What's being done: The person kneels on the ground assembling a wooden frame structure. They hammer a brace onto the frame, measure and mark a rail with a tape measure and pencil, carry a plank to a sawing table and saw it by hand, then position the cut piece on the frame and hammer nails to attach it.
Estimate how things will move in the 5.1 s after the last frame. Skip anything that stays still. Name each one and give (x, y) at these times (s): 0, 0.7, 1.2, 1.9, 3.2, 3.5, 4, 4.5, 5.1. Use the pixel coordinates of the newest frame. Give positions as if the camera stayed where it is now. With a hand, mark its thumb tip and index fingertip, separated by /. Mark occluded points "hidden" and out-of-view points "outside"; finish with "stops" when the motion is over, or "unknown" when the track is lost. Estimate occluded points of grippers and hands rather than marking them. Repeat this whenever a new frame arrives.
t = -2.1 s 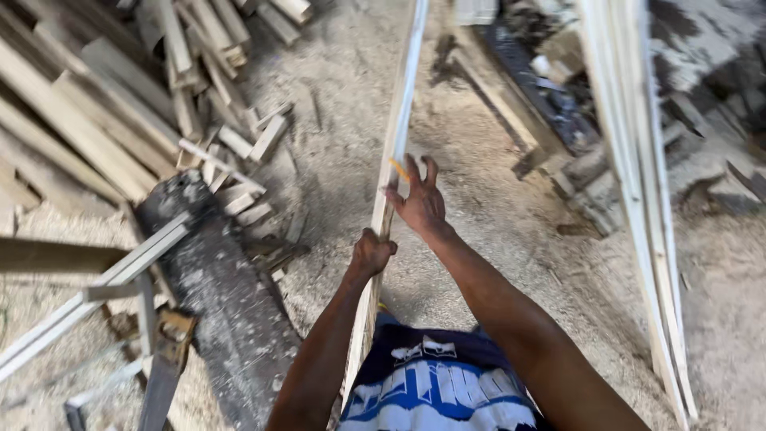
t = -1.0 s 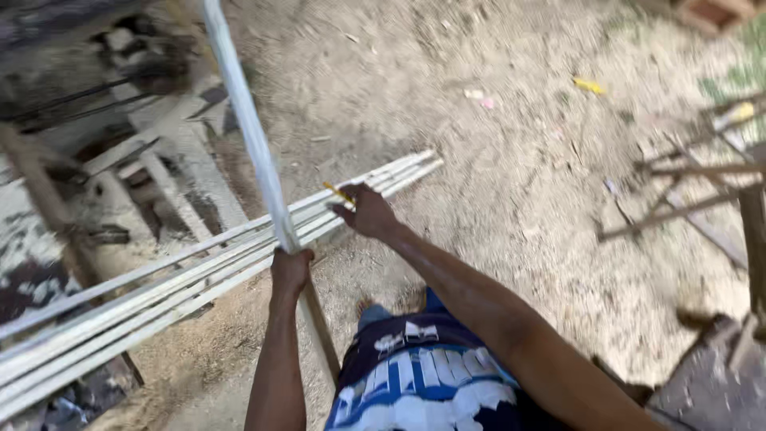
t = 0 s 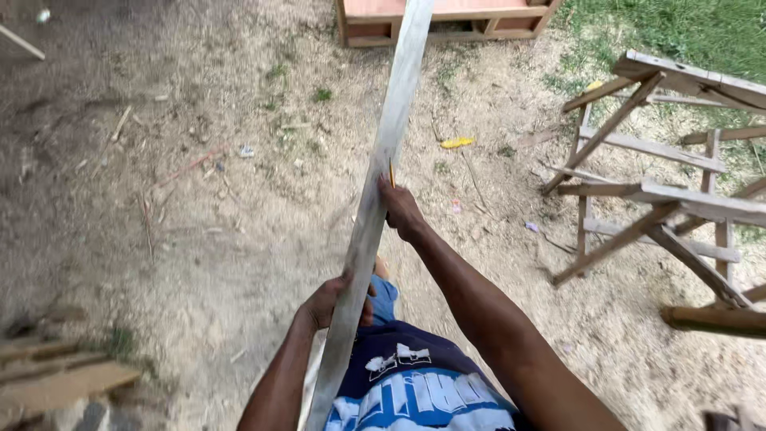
long pale wooden plank: (365, 233) (265, 27) outside outside outside outside outside outside outside
yellow pencil: (391, 175) outside outside outside outside outside outside outside outside
left hand: (361, 257)/(387, 282) (255, 39)/(275, 90) outside/(234, 26) outside outside outside outside outside outside
right hand: (369, 154)/(365, 186) outside outside outside outside outside outside outside outside

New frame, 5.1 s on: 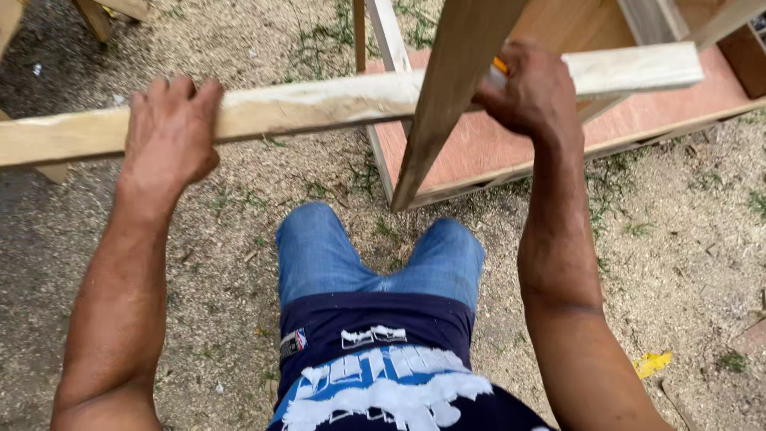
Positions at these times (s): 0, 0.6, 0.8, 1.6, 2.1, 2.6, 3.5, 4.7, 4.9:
long pale wooden plank: (245, 115) (224, 138) (218, 148) (218, 134) (219, 142) (224, 142) (221, 146) (214, 147) (213, 147)
yellow pencil: (500, 66) (508, 47) (506, 39) (511, 44) (516, 47) (522, 51) (505, 135) hidden hidden
left hand: (204, 136)/(221, 96) (362, 146)/(341, 85) (358, 147)/(335, 94) (366, 140)/(339, 74) (368, 143)/(344, 75) (369, 144)/(347, 79) (369, 142)/(348, 83) (374, 144)/(348, 84) (376, 143)/(348, 85)
right hand: (465, 80)/(491, 70) (476, 80)/(492, 66) (477, 76)/(487, 63) (478, 64)/(489, 53) (482, 65)/(490, 39) (481, 59)/(493, 58) (524, 118)/(488, 117) (461, 102)/(449, 87) (465, 110)/(453, 94)

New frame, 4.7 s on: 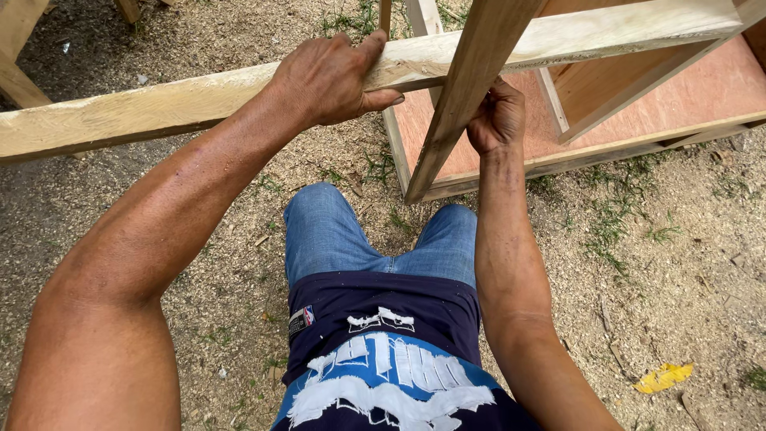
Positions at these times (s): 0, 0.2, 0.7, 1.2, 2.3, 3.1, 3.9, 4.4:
long pale wooden plank: (239, 92) (238, 92) (238, 94) (238, 89) (238, 98) (249, 138) (267, 105) (137, 149)
yellow pencil: hidden hidden (504, 91) (511, 84) hidden hidden (345, 50) (46, 42)
left hand: (398, 100)/(376, 41) (400, 99)/(375, 42) (398, 102)/(378, 40) (397, 99)/(377, 40) (398, 106)/(379, 46) (347, 90)/(334, 88) (262, 107)/(278, 139) (75, 187)/(177, 196)
right hand: (488, 63)/(476, 48) (492, 70)/(480, 55) (501, 67)/(482, 57) (505, 56)/(490, 55) (474, 101)/(470, 92) (470, 132)/(463, 130) (329, 51)/(323, 18) (100, 29)/outside

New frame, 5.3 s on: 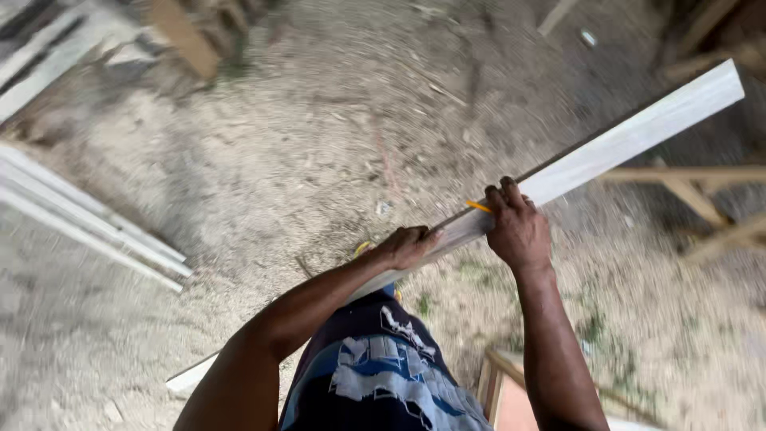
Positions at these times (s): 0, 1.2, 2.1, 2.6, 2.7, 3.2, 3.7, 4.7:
long pale wooden plank: (449, 233) outside outside outside outside outside outside outside
yellow pencil: (480, 207) outside outside outside outside outside outside outside
left hand: (450, 229)/(434, 248) outside/(5, 311) outside outside outside outside outside outside
right hand: (499, 219)/(490, 190) outside outside outside outside outside outside outside

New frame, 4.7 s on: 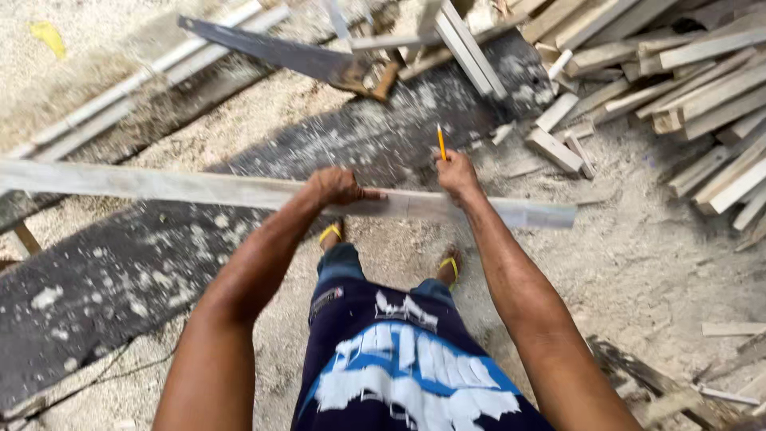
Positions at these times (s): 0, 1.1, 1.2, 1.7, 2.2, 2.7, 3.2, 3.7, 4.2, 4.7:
long pale wooden plank: (245, 192) (237, 175) (238, 175) (274, 205) (279, 236) (253, 241) (249, 245) (251, 245) (256, 245) (249, 242)
yellow pencil: (442, 145) (428, 112) (428, 112) hidden hidden hidden hidden hidden hidden hidden
hand saw with wooden handle: (299, 59) (304, 80) (304, 83) (427, 189) (430, 272) (366, 270) (352, 277) (350, 273) (344, 290) (344, 293)
left hand: (391, 199)/(348, 197) (357, 191)/(339, 160) (358, 199)/(347, 160) (373, 233)/(379, 202) (349, 266)/(358, 238) (324, 278)/(331, 249) (351, 265)/(333, 262) (352, 263)/(326, 266) stops
right hand: (431, 148)/(427, 146) (361, 104)/(362, 93) (364, 117)/(366, 105) (412, 247)/(411, 249) (397, 339)/(401, 343) (347, 336)/(348, 344) (331, 338)/(332, 345) (327, 342)/(343, 329) (322, 364)/(338, 347) (324, 370)/(339, 352)

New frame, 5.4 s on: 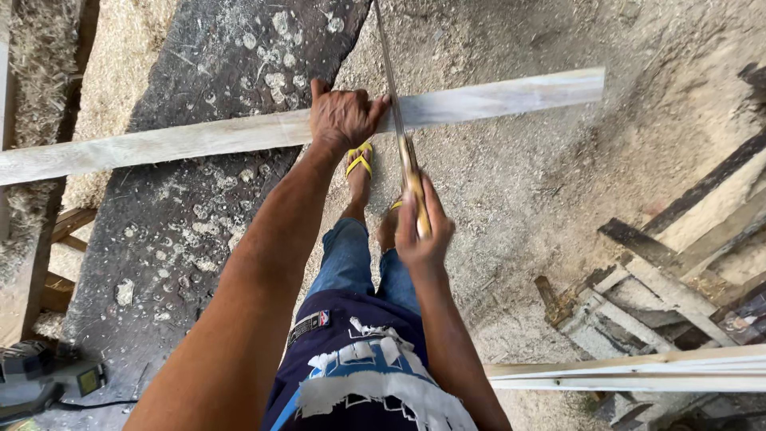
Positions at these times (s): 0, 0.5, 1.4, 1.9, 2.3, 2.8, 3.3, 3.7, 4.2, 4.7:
hand saw with wooden handle: (396, 110) (400, 124) (395, 99) (396, 111) (393, 90) (391, 89) (393, 94) (398, 104) (397, 97) (394, 88)
right hand: (413, 204)/(422, 181) (413, 213)/(422, 189) (403, 178)/(415, 153) (403, 186)/(415, 160) (397, 166)/(410, 144) (397, 161)/(409, 138) (396, 166)/(407, 144) (400, 164)/(409, 143) (398, 162)/(411, 138) (393, 150)/(400, 134)

